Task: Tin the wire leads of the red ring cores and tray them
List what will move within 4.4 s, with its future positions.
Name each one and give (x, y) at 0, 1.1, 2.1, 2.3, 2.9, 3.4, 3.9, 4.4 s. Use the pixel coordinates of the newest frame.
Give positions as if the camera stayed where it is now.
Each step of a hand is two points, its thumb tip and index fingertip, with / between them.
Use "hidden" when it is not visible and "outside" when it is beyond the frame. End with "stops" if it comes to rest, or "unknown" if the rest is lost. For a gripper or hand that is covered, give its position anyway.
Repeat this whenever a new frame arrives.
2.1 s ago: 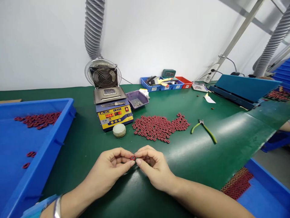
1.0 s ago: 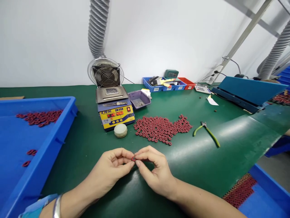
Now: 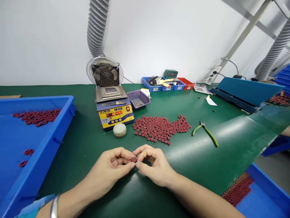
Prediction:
red wire-wound ring core: (134, 160) (135, 160) (137, 164) (137, 165) (138, 167) (136, 166) (135, 171) (136, 174)
left hand: (137, 163)/(135, 161) (138, 163)/(136, 161) (142, 169)/(137, 166) (143, 169)/(137, 167) (141, 166)/(138, 166) (141, 171)/(138, 165) (137, 179)/(138, 173) (137, 181)/(138, 178)
right hand: (136, 166)/(138, 167) (137, 165)/(139, 166) (139, 166)/(142, 168) (140, 166)/(143, 169) (140, 168)/(143, 169) (139, 169)/(142, 171) (137, 173)/(140, 174) (136, 172)/(140, 173)

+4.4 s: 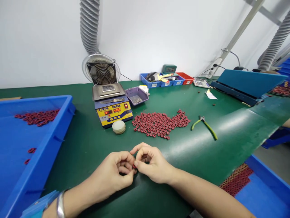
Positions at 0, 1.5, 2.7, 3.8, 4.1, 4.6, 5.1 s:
red wire-wound ring core: (134, 168) (128, 158) hidden hidden hidden hidden hidden
left hand: (136, 175)/(137, 172) (134, 162)/(130, 160) (193, 207)/(195, 191) (202, 198)/(212, 191) (201, 196)/(209, 173) (204, 197)/(215, 195) (207, 194)/(218, 170)
right hand: (134, 166)/(138, 167) (140, 149)/(141, 152) (197, 90)/(194, 93) (226, 91)/(225, 91) (226, 92)/(224, 92) (226, 93)/(226, 93) (228, 92)/(230, 92)

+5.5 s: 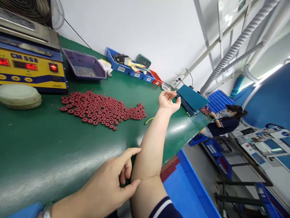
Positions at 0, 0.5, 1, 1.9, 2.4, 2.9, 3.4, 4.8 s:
red wire-wound ring core: hidden hidden hidden hidden hidden (57, 148) (55, 153) (11, 5)
green-handled wire cutters: (149, 120) (149, 120) (149, 120) (162, 124) (168, 126) (154, 118) stops
left hand: (135, 180)/(142, 153) (145, 175)/(139, 158) (140, 178)/(149, 171) (86, 163)/(82, 160) (84, 163)/(82, 153) (71, 152)/(63, 153) (52, 148)/(39, 174) (73, 147)/(65, 153)
right hand: (179, 97)/(177, 95) (179, 100)/(178, 97) (179, 100)/(177, 97) (151, 119)/(151, 113) (149, 116)/(148, 116) (58, 156)/(42, 151) (59, 158)/(53, 158) (13, 3)/outside

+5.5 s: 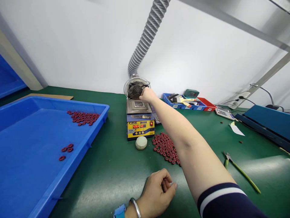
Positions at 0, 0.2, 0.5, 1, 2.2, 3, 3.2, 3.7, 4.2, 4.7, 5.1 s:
red wire-wound ring core: (140, 98) (141, 94) (149, 100) (176, 180) hidden hidden hidden hidden hidden hidden hidden
red wire-wound ring core: hidden hidden hidden hidden (192, 171) (155, 111) (149, 101) (136, 99) (136, 143) (145, 160) (145, 160)
left hand: (174, 185)/(171, 187) (175, 184)/(171, 186) (176, 182)/(172, 184) (180, 184)/(174, 180) unknown
right hand: (142, 97)/(141, 95) (142, 94)/(143, 95) (147, 99)/(149, 101) (178, 189)/(178, 189) (191, 173)/(193, 173) (156, 111)/(156, 110) (149, 102)/(149, 102) (136, 99)/(137, 99) (137, 138)/(138, 137) (147, 159)/(144, 158) (147, 159)/(143, 159)

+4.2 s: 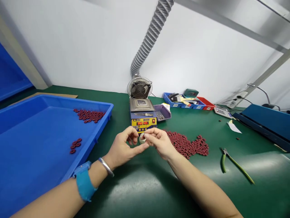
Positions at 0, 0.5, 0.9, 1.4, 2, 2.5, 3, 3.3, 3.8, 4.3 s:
red wire-wound ring core: (144, 137) (153, 152) (152, 152) (158, 146) (152, 144) (146, 100) (140, 100) (140, 101) (144, 98) (166, 167)
left hand: (146, 140)/(138, 136) (143, 142)/(141, 156) (151, 152)/(145, 158) (138, 136)/(139, 143) (147, 151)/(149, 145) (146, 153)/(148, 148) (149, 157)/(150, 149) (149, 158)/(150, 150) (148, 146)/(148, 143) (156, 164)/(154, 158)
right hand: (145, 132)/(145, 131) (155, 150)/(151, 150) (154, 150)/(150, 151) (160, 144)/(157, 145) (155, 149)/(154, 143) (146, 99)/(146, 101) (140, 99)/(141, 99) (140, 101)/(140, 101) (143, 98)/(144, 101) (165, 173)/(166, 163)

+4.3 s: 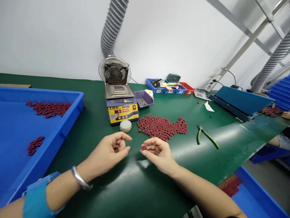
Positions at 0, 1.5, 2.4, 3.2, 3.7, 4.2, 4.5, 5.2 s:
red wire-wound ring core: (143, 148) (142, 156) (144, 156) (141, 159) stops
left hand: (132, 147)/(131, 142) (138, 156)/(136, 156) (139, 152)/(132, 157) (143, 155)/(139, 158) (141, 156)/(136, 160) (144, 157)/(139, 159) (143, 159)/(139, 161) (142, 155)/(137, 158)
right hand: (141, 154)/(143, 145) (142, 161)/(141, 153) (141, 166)/(142, 156) (142, 162)/(140, 158) (143, 161)/(140, 157) (142, 162)/(140, 157) (140, 169)/(140, 158) (141, 163)/(140, 155)

